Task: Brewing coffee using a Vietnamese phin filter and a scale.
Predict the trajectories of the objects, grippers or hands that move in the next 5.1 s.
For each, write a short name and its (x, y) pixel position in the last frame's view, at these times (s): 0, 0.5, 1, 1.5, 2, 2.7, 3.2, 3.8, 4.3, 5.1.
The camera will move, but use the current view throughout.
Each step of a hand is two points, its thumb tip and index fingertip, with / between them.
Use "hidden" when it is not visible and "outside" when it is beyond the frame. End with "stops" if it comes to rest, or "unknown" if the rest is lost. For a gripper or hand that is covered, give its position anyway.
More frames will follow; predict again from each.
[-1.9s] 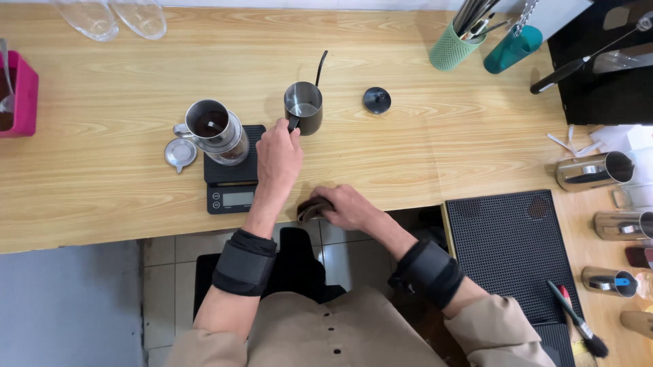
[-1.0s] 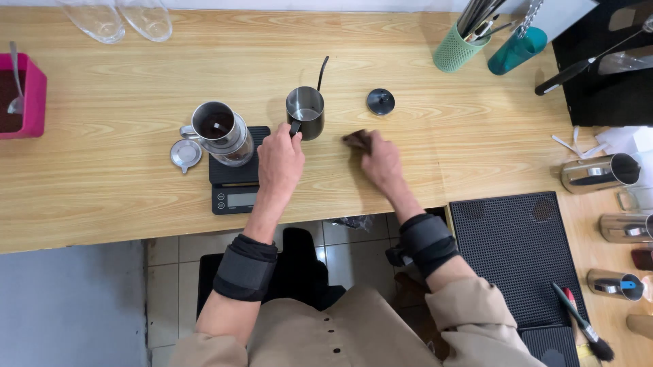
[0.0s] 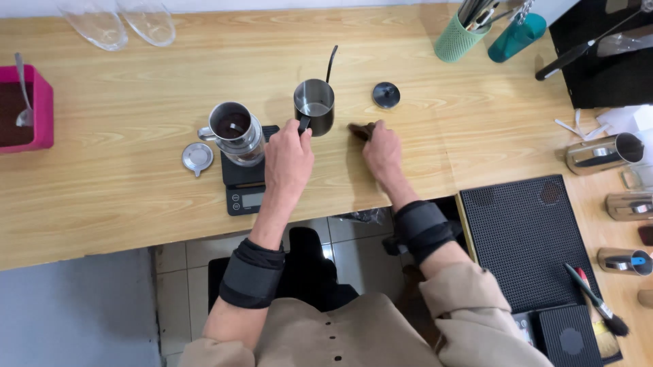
brown cleaning cloth: (361, 131) (342, 161) (367, 220) (407, 252) (490, 320) outside outside outside stops
small gooseneck kettle: (314, 106) (318, 109) (321, 128) (318, 133) stops
left hand: (309, 128)/(301, 134) (312, 132)/(303, 136) (319, 153)/(312, 157) (356, 183)/(335, 162) (477, 343)/(488, 317) outside outside (532, 325)/(524, 294) (477, 301)/(473, 283) (407, 170)/(399, 138)
right hand: (371, 140)/(377, 128) (322, 178)/(314, 162) (378, 226)/(372, 211) (415, 255)/(418, 244) (523, 342)/(528, 326) outside outside (557, 345)/(523, 302) (479, 258)/(457, 240) (440, 167)/(444, 154)

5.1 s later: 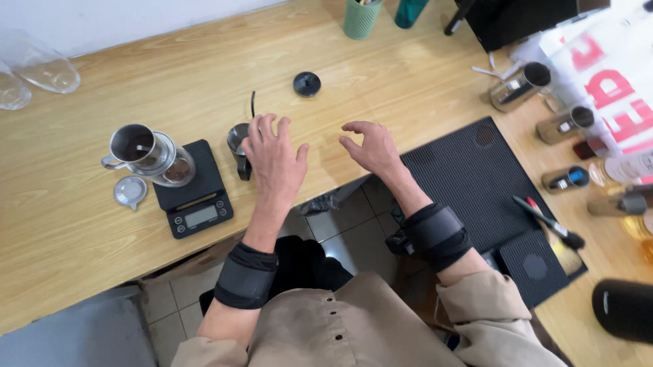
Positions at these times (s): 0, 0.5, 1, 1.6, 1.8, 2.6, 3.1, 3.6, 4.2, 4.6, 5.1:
small gooseneck kettle: (241, 142) (249, 139) (265, 122) stops
black thermos jug: (624, 311) (624, 311) (624, 311) (624, 311) (624, 311) (624, 311) (624, 311) (624, 311) (624, 311) outside outside
round black kettle lid: (306, 84) (306, 84) (301, 88) (317, 90) (317, 86) (318, 79) stops
left hand: (306, 148)/(286, 120) (260, 140)/(226, 102) (270, 122)/(244, 82) (270, 125)/(243, 84) (279, 109)/(248, 77) (353, 149)/(340, 125) (467, 194)/(460, 163) (600, 237)/(583, 228) outside outside/(648, 252) outside/(631, 241)
right hand: (343, 139)/(346, 126) (318, 94)/(321, 84) (302, 85)/(303, 75) (320, 85)/(315, 73) (318, 84)/(318, 72) (382, 158)/(393, 139) (503, 222)/(528, 210) outside outside outside outside

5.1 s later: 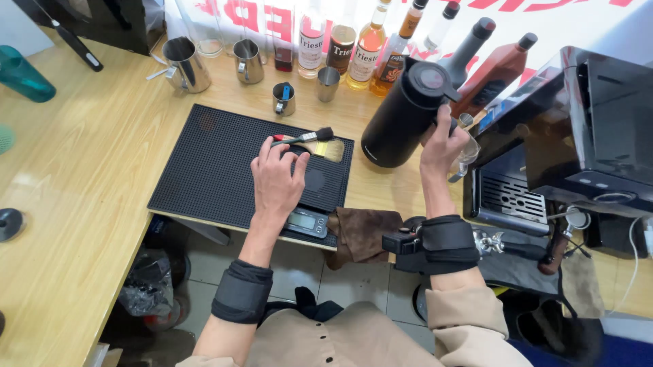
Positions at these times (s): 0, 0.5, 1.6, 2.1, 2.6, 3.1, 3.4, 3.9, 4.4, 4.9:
black thermos jug: (406, 113) (324, 120) (40, 289) outside (9, 276) (3, 273) outside outside (10, 272) (17, 275)
left hand: (306, 157)/(296, 159) (233, 182)/(227, 186) outside outside outside outside outside outside outside outside
right hand: (447, 109)/(434, 137) (392, 91)/(371, 128) outside/(39, 291) outside outside outside outside outside outside outside

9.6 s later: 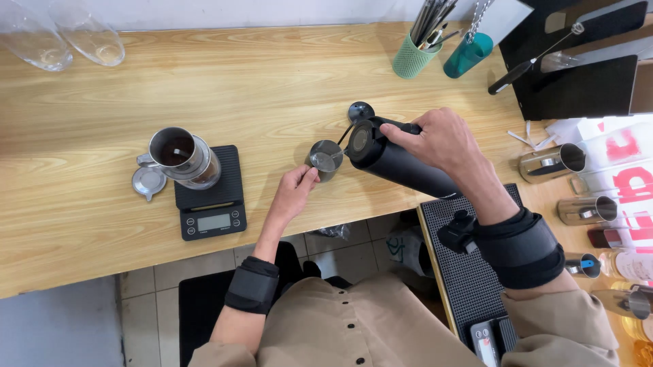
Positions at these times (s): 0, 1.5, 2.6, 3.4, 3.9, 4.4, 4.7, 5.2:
right hand: (385, 131)/(428, 148) (376, 135)/(417, 148) (371, 139)/(415, 150) (377, 137)/(417, 147) stops

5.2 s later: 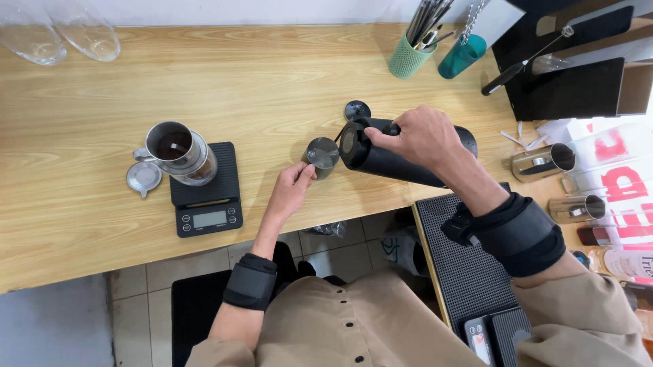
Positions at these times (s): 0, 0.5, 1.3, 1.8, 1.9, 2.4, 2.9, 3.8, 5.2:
small gooseneck kettle: (321, 157) (321, 157) (322, 159) (322, 158) (321, 158) (321, 159) (315, 158) (309, 158) (307, 155)
black thermos jug: (406, 153) (406, 154) (403, 156) (399, 159) (392, 161) (397, 149) (425, 149) stops
right hand: (369, 136)/(412, 145) (367, 138)/(412, 146) (364, 141)/(405, 148) (366, 143)/(407, 152) (369, 142)/(409, 154) (429, 119)/(431, 148) (498, 137)/(469, 162) (501, 176)/(494, 172) (347, 131)/(354, 108)

